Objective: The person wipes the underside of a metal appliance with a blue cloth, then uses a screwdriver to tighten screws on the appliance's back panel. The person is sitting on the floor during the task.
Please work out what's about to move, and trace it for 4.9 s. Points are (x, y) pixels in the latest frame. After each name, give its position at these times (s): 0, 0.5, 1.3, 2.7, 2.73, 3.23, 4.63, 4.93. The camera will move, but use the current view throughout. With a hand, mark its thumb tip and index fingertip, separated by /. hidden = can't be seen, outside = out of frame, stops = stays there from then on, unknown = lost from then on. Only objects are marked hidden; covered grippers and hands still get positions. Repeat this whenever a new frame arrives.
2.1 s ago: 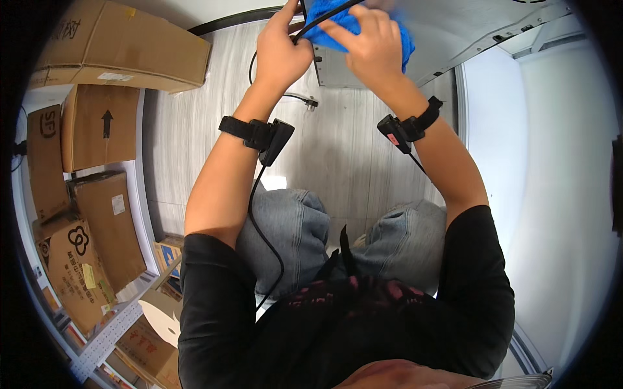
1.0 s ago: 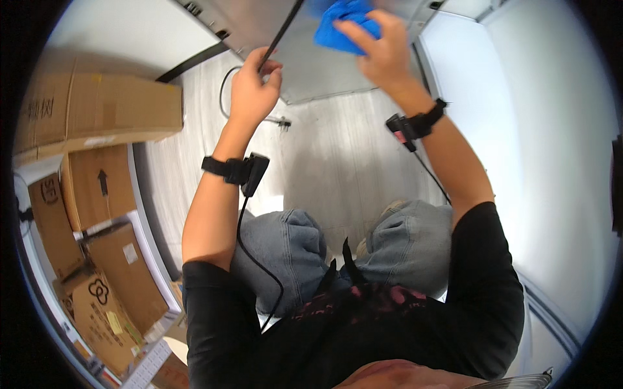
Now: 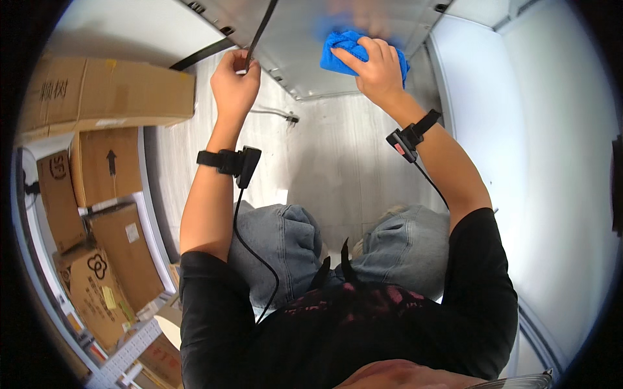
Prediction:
blue cloth: (358, 54) (308, 64) (370, 42) (339, 83) (342, 78) (377, 90) (371, 102) (334, 106)
black power cord: (249, 56) (222, 68) (261, 60) (223, 22) stops
left hand: (253, 62)/(248, 57) (251, 64)/(240, 36) (264, 68)/(252, 48) (297, 91)/(295, 78) (299, 88)/(297, 75) (333, 69)/(334, 54) (293, 89)/(291, 70) (291, 96)/(285, 73)
right hand: (361, 58)/(335, 51) (290, 73)/(272, 75) (376, 41)/(355, 39) (337, 90)/(317, 89) (340, 84)/(320, 82) (376, 90)/(358, 82) (365, 103)/(351, 93) (327, 108)/(314, 99)

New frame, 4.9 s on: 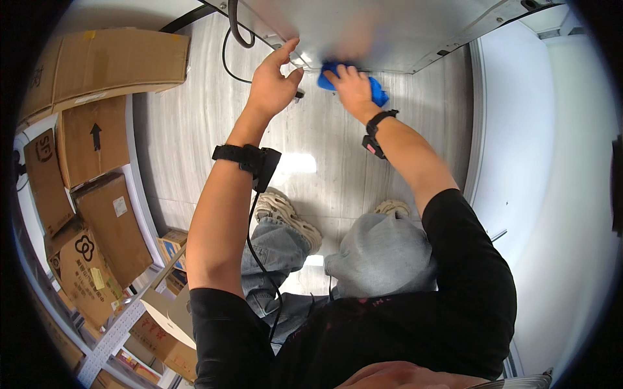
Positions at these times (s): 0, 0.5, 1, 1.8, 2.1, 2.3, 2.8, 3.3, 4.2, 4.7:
blue cloth: (350, 84) (339, 58) (366, 74) (422, 43) (425, 44) (427, 49) (450, 20) (398, 77) (397, 73) (362, 78)
left hand: (300, 69)/(296, 40) (287, 69)/(293, 36) (322, 50)/(336, 20) (338, 62)/(360, 45) (338, 64)/(356, 46) (340, 65)/(357, 46) (343, 63)/(359, 46) (344, 64)/(358, 47) (347, 70)/(368, 47) (307, 105)/(312, 84)
right hand: (342, 85)/(328, 73) (348, 69)/(326, 55) (364, 74)/(346, 61) (426, 61)/(424, 37) (425, 63)/(426, 37) (429, 66)/(426, 38) (449, 40)/(456, 12) (397, 80)/(389, 59) (399, 78)/(393, 55) (362, 78)/(350, 60)

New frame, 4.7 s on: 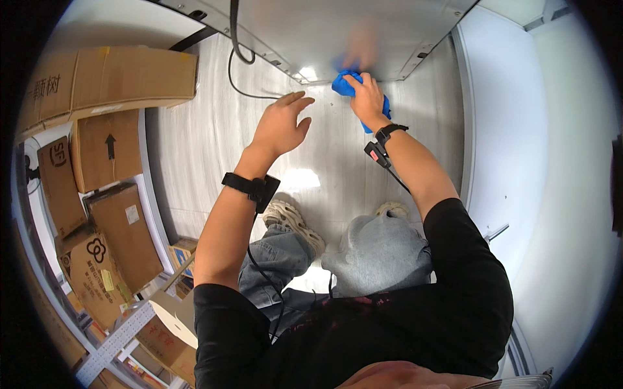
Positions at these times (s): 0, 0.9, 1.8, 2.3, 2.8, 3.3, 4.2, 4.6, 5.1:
blue cloth: (358, 93) (399, 98) (338, 18) (432, 84) (476, 165) (501, 220) (489, 259) stops
gray-handled screwdriver: (493, 236) (493, 236) (493, 236) (493, 236) (493, 236) (493, 236) (493, 236) (492, 234) (551, 147)
left hand: (308, 119)/(312, 100) (332, 86)/(323, 54) (316, 73)/(286, 31) (431, 92)/(422, 55) (472, 158)/(493, 128) (499, 207)/(510, 191) (461, 231)/(467, 229) (449, 197)/(455, 192) (418, 110)/(424, 102)
right hand: (359, 93)/(346, 78) (396, 98)/(387, 79) (343, 30)/outside (423, 108)/(430, 62) (465, 178)/(490, 156) (503, 223)/(506, 219) (479, 233)/(481, 238) (470, 227)/(478, 228) (533, 145)/(531, 132)

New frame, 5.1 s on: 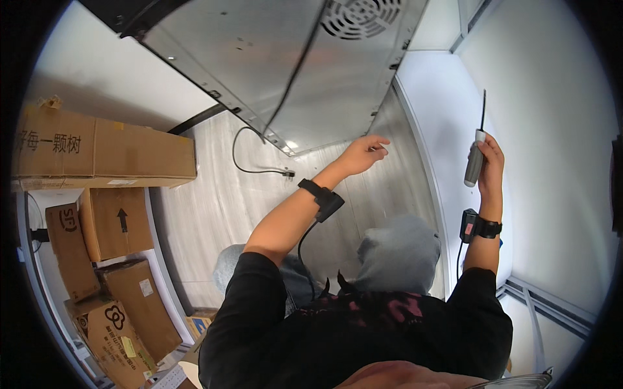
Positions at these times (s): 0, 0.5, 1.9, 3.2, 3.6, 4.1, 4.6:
gray-handled screwdriver: (479, 142) (428, 84) (477, 68) (472, 65) (480, 67) (486, 73) (488, 75)
left hand: (385, 152)/(389, 145) (400, 67)/(410, 71) (431, 25)/(432, 18) (464, 48)/(456, 64) (464, 56)/(463, 64) (474, 58)/(470, 72) (474, 57)/(467, 72)
right hand: (481, 144)/(478, 136) (439, 117)/(439, 109) (462, 118)/(459, 111) (456, 122)/(476, 100) (485, 119)/(481, 121) (476, 118)/(489, 116) (477, 121)/(492, 117)

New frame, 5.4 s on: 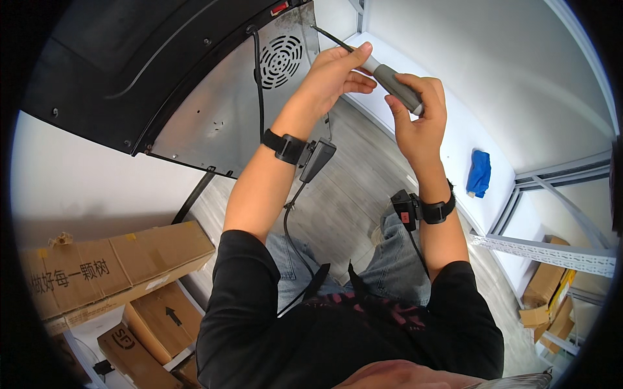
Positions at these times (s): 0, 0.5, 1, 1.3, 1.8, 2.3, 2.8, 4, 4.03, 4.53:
gray-handled screwdriver: (374, 68) (374, 68) (375, 65) (374, 65) (376, 68) (377, 66) (374, 69) (379, 76) (382, 77) (450, 115)
small metal screw: (312, 26) (312, 26) (313, 26) (312, 26) (314, 26) (312, 26) (312, 26) (309, 28) (313, 30) (390, 104)
left hand: (368, 46)/(372, 60) (369, 48)/(372, 58) (368, 43)/(370, 60) (363, 41)/(367, 55) (366, 46)/(369, 51) (370, 48)/(370, 55) (316, 34)/(333, 34) (317, 30)/(327, 29) (319, 31)/(328, 31) (392, 105)/(392, 107)
right hand: (392, 90)/(404, 75) (391, 91)/(406, 71) (388, 92)/(405, 66) (392, 90)/(403, 77) (391, 87)/(409, 69) (392, 89)/(409, 69) (390, 93)/(399, 78) (392, 104)/(401, 84) (395, 104)/(404, 84) (455, 131)/(449, 126)

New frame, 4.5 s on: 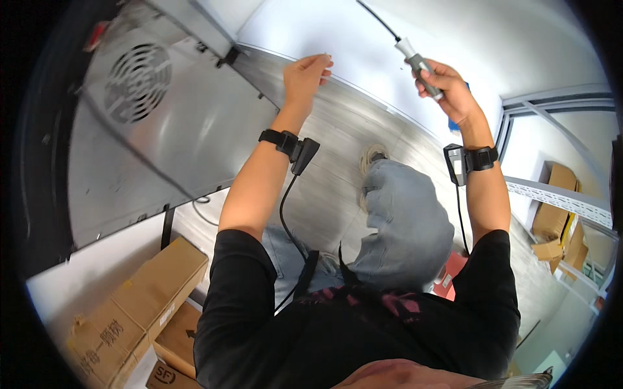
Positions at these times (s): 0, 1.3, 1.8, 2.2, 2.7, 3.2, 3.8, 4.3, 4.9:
gray-handled screwdriver: (408, 52) (380, 69) (338, 33) (291, 34) (290, 37) (257, 76) (254, 71) (250, 63) (241, 68)
small metal screw: (327, 55) (377, 82) hidden hidden hidden hidden hidden hidden hidden
left hand: (326, 57)/(329, 59) (377, 84)/(375, 81) (305, 95)/(303, 90) (268, 105)/(268, 100) (248, 55)/(258, 49) (192, 51)/(208, 37) (188, 52)/(204, 39) (201, 44)/(214, 41) (203, 44)/(216, 45)
right hand: (419, 71)/(409, 66) (381, 79)/(387, 69) (341, 45)/(342, 37) (300, 38)/(297, 38) (305, 42)/(300, 44) (284, 85)/(269, 74) (282, 76)/(269, 67) (277, 89)/(269, 65) (269, 104)/(270, 64)

